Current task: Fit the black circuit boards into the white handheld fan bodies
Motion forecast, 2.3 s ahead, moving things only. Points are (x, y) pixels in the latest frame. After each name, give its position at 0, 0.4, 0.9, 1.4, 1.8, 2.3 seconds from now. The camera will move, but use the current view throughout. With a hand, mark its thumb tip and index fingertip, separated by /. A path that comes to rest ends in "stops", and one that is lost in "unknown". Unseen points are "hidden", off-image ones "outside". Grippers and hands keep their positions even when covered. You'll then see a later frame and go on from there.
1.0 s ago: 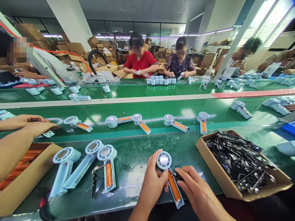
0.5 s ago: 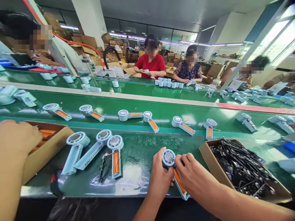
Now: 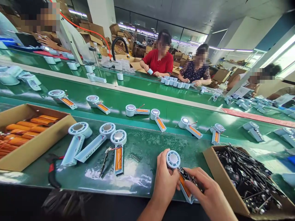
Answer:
white handheld fan body: (179, 174) (178, 173) (177, 169) (179, 171) (180, 171) (191, 186)
black circuit board: (189, 178) (183, 174) (180, 172) (187, 181) (187, 182) (198, 198)
left hand: (175, 170)/(169, 150) (176, 167)/(169, 150) (180, 168)/(166, 149) (180, 169)/(168, 149) (181, 170)/(168, 148) (188, 182)/(176, 152)
right hand: (186, 180)/(181, 171) (186, 180)/(181, 169) (182, 176)/(179, 168) (201, 190)/(190, 183) (196, 189)/(185, 186) (199, 193)/(190, 197)

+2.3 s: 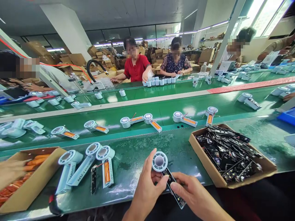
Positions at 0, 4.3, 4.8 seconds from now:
white handheld fan body: (168, 178) (175, 110) (175, 110)
black circuit board: (174, 188) (177, 114) (177, 114)
right hand: (171, 183)/(169, 188) (259, 146)/(246, 140) unknown

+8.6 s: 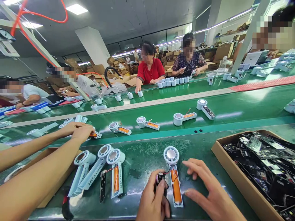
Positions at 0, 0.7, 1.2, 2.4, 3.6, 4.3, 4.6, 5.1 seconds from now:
left hand: (165, 177)/(165, 172) (163, 183)/(164, 181) (163, 181)/(160, 169) (161, 181)/(159, 168) (162, 182)/(160, 168) (160, 184)/(160, 169) (160, 186)/(160, 169) (160, 187)/(160, 170)
right hand: (184, 186)/(180, 165) (171, 178)/(168, 187) (169, 174)/(165, 181) (182, 174)/(173, 170) (170, 170)/(166, 176) (166, 176)/(167, 183) (168, 176)/(167, 182) (169, 177)/(167, 182)

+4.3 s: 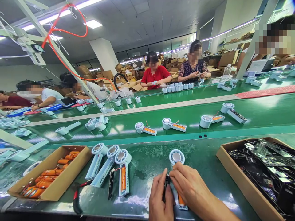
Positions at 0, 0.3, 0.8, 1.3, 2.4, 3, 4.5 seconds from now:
black circuit board: (165, 187) (167, 187) (167, 187) (168, 187) (197, 166) (192, 175) (185, 168)
left hand: (166, 186)/(166, 171) (165, 188)/(166, 171) (166, 188)/(166, 172) (167, 189)/(168, 171) (180, 172)/(178, 152) (178, 171)/(177, 152) (179, 169)/(176, 149)
right hand: (172, 177)/(173, 185) (174, 178)/(173, 184) (174, 179)/(173, 184) (175, 177)/(174, 183) (191, 164)/(191, 162) (197, 176)/(197, 178) (209, 179)/(193, 176)

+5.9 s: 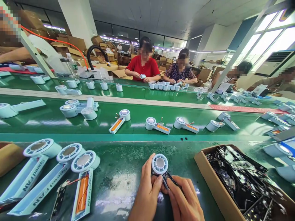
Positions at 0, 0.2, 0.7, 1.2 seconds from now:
black circuit board: (171, 182) (171, 186) (175, 194) (174, 194)
left hand: (160, 174)/(154, 156) (163, 175)/(152, 155) (167, 175)/(154, 154) (166, 174)/(154, 154)
right hand: (173, 190)/(164, 181) (168, 197)/(164, 182) (188, 199)/(181, 182) (177, 210)/(174, 202)

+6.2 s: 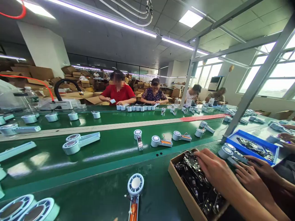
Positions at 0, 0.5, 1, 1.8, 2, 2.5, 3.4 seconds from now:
white handheld fan body: (135, 196) (135, 196) (135, 196) (133, 216) stops

